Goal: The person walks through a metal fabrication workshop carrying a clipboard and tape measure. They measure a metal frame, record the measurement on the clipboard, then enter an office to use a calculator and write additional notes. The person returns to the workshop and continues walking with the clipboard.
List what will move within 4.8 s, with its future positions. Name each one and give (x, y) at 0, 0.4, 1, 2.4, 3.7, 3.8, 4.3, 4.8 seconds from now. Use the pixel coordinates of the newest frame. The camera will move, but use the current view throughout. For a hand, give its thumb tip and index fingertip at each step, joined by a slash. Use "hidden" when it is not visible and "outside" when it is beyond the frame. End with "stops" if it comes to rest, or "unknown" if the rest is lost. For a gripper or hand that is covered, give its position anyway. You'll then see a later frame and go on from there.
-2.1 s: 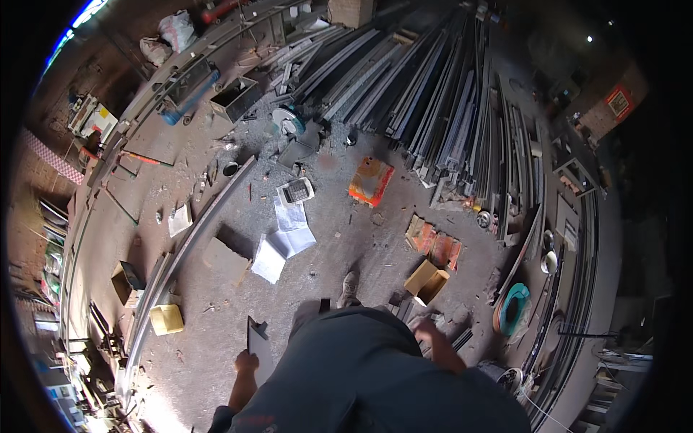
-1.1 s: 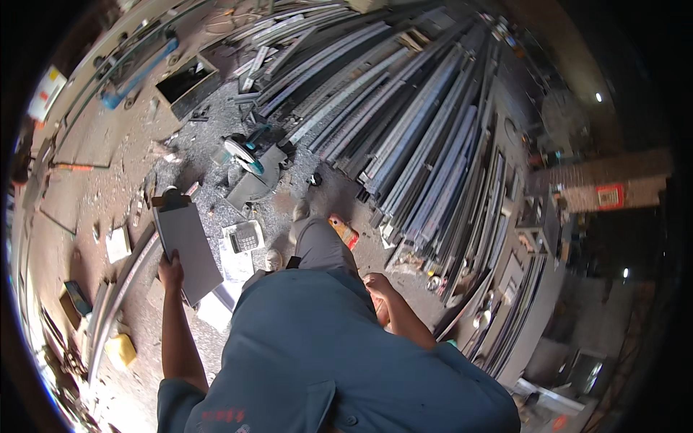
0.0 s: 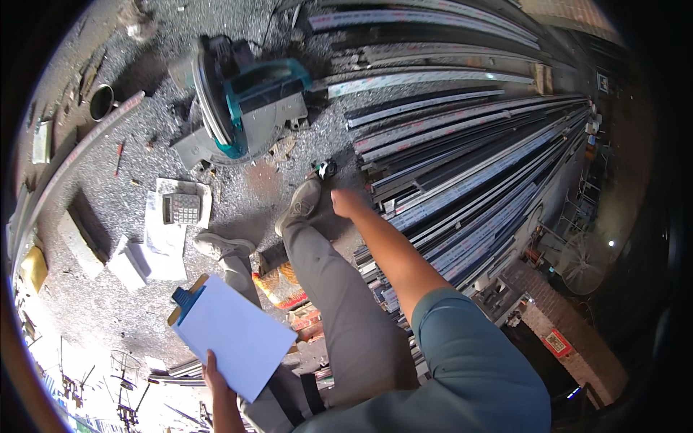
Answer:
clipboard with white paper and blue clip: (234, 336) (214, 348) (220, 343) (229, 328) (182, 431) outside outside outside
dark blue and silver tape measure: (327, 169) (327, 169) (312, 170) (179, 323) (106, 398) (112, 421) outside (142, 362)
left hand: (207, 350)/(211, 347) (193, 365)/(206, 362) (195, 358)/(206, 356) (208, 344)/(212, 339) outside outside outside outside
right hand: (336, 201)/(337, 201) (313, 173)/(314, 171) (313, 167)/(310, 163) (226, 362)/(174, 246) (83, 361)/(92, 332) (82, 382)/(93, 358) (94, 423)/(98, 389) (142, 356)/(125, 320)

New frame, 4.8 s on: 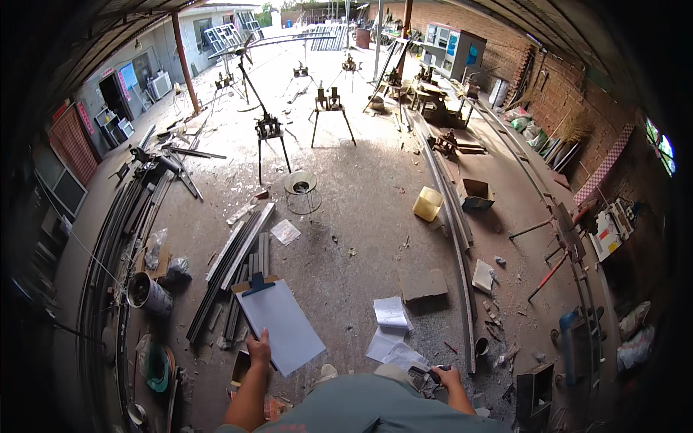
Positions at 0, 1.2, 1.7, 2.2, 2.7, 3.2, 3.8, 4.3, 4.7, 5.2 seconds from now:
clipboard with white paper and blue clip: (280, 325) (250, 285) (229, 215) (214, 235) (208, 216) (166, 163) (171, 161) (171, 155) (157, 143) (157, 139)
dark blue and silver tape measure: (437, 375) (392, 232) (355, 208) (300, 165) (263, 151) (245, 139) (232, 126) (210, 117) (201, 109) (195, 111)
left hand: (265, 330)/(265, 331) (242, 282)/(238, 286) (224, 216)/(220, 220) (209, 234)/(207, 239) (205, 216)/(202, 221) (162, 163)/(160, 167) (168, 161)/(166, 164) (168, 155)/(167, 159) (154, 143)/(153, 146) (155, 139)/(154, 141)
right hand: (432, 370)/(445, 371) (385, 229)/(397, 231) (346, 209)/(357, 211) (295, 166)/(303, 166) (258, 153)/(267, 152) (239, 141)/(248, 142) (228, 127)/(235, 127) (206, 118)/(212, 118) (199, 111)/(202, 110) (193, 112)/(196, 111)

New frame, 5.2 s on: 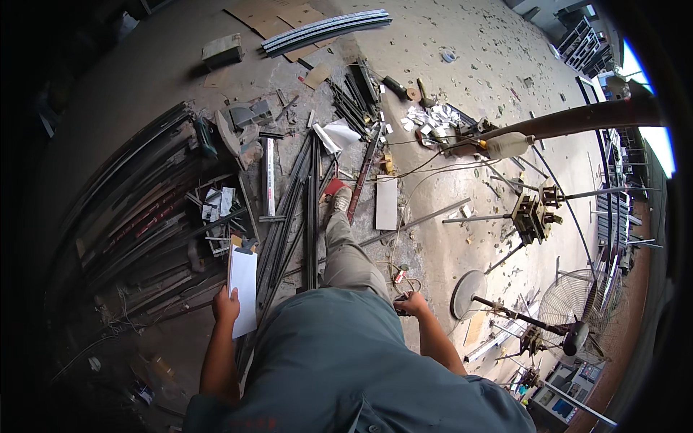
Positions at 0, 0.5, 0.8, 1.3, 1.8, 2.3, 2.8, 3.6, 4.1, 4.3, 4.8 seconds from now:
clipboard with white paper and blue clip: (243, 289) (255, 202) (259, 168) (263, 13) outside outside outside outside outside outside outside
dark blue and silver tape measure: (402, 305) (429, 187) (425, 125) (418, 63) (410, 60) outside (444, 5) outside (487, 3) (481, 1) (486, 6)
left hand: (235, 289)/(229, 289) (248, 199)/(241, 202) (254, 165)/(249, 168) (260, 10)/(254, 11) outside outside outside outside outside outside outside
right hand: (395, 305)/(404, 305) (419, 190)/(432, 190) (417, 125)/(430, 128) (408, 56)/(422, 69) (403, 54)/(413, 66) outside (441, 2)/(446, 8) outside/(455, 1) outside/(488, 5) outside/(481, 3) (484, 2)/(484, 7)

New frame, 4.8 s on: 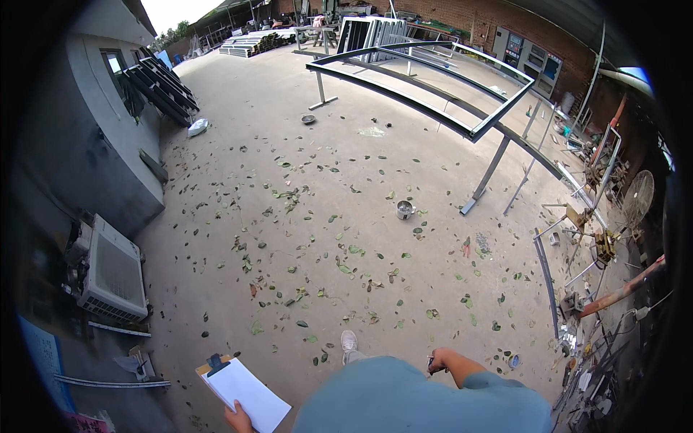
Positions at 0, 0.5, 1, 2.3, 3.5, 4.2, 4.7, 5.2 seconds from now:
clipboard with white paper and blue clip: (246, 395) (226, 297) (242, 162) (281, 80) (310, 64) stops
dark blue and silver tape measure: (433, 364) (374, 257) (394, 265) (348, 103) (332, 72) (321, 78) (301, 63) (289, 69)
left hand: (236, 401)/(232, 400) (215, 311)/(214, 312) (230, 179)/(231, 184) (268, 91)/(269, 96) (306, 70)/(306, 74) (308, 65)/(307, 66) (300, 59)/(305, 64) (292, 65)/(293, 67)
right hand: (428, 373)/(435, 365) (368, 265)/(378, 257) (386, 265)/(399, 268) (345, 100)/(350, 104) (330, 70)/(335, 74) (320, 76)/(325, 79) (299, 61)/(304, 62) (310, 55)/(307, 60)

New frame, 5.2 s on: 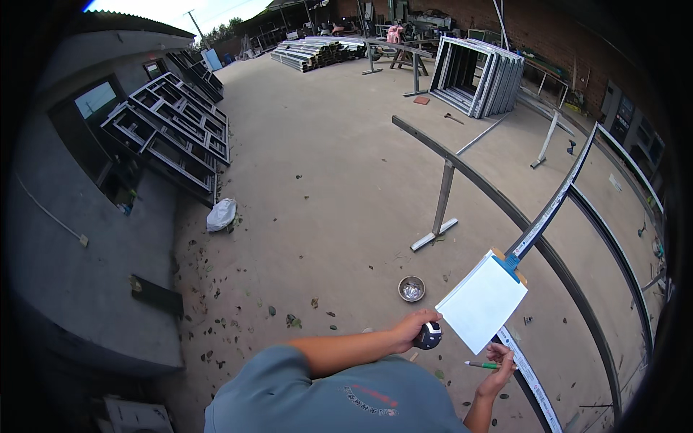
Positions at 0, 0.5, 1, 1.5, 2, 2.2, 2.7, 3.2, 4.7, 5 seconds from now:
dark blue and silver tape measure: (428, 334) (404, 315) (392, 295) (397, 289) (397, 294) (396, 296) (396, 299) (395, 296) (389, 301) (390, 300)
pen with green grip: (488, 366) (452, 299) (413, 277) (420, 281) (421, 287) (418, 285) (420, 291) (420, 287) (409, 293) (411, 292)
left hand: (439, 315)/(437, 318) (425, 293)/(433, 302) (409, 276)/(411, 282) (408, 265)/(414, 268) (407, 269)/(411, 272) (405, 270)/(411, 276) (408, 272)/(415, 279) (405, 270)/(412, 278) (400, 274)/(399, 285) (400, 274)/(402, 283)
right hand: (513, 352)/(494, 348) (454, 302)/(453, 297) (410, 283)/(416, 273) (422, 289)/(425, 280) (428, 299)/(427, 290) (427, 300)/(428, 291) (417, 302)/(423, 287) (424, 300)/(428, 290) (415, 307)/(421, 295) (416, 304)/(423, 294)

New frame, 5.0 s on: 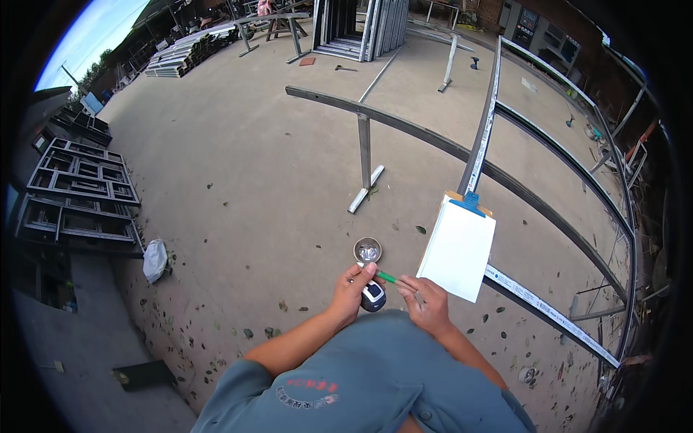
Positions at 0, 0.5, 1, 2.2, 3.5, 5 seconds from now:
clipboard with white paper and blue clip: (457, 247) (457, 247) (457, 247) (457, 247) (455, 251) (479, 213)
dark blue and silver tape measure: (372, 296) (369, 298) (371, 299) (382, 281) (401, 278) (417, 224)
pen with green grip: (391, 279) (387, 277) (388, 279) (483, 267) (456, 232) (530, 239)
left hand: (371, 265)/(376, 273) (368, 266)/(378, 266) (370, 270)/(377, 270) (397, 259)/(398, 267) (417, 268)/(412, 271) (431, 233)/(435, 228)
right hand: (403, 290)/(406, 277) (408, 290)/(405, 278) (408, 294)/(406, 281) (472, 256)/(470, 256) (455, 223)/(459, 217) (521, 224)/(528, 230)

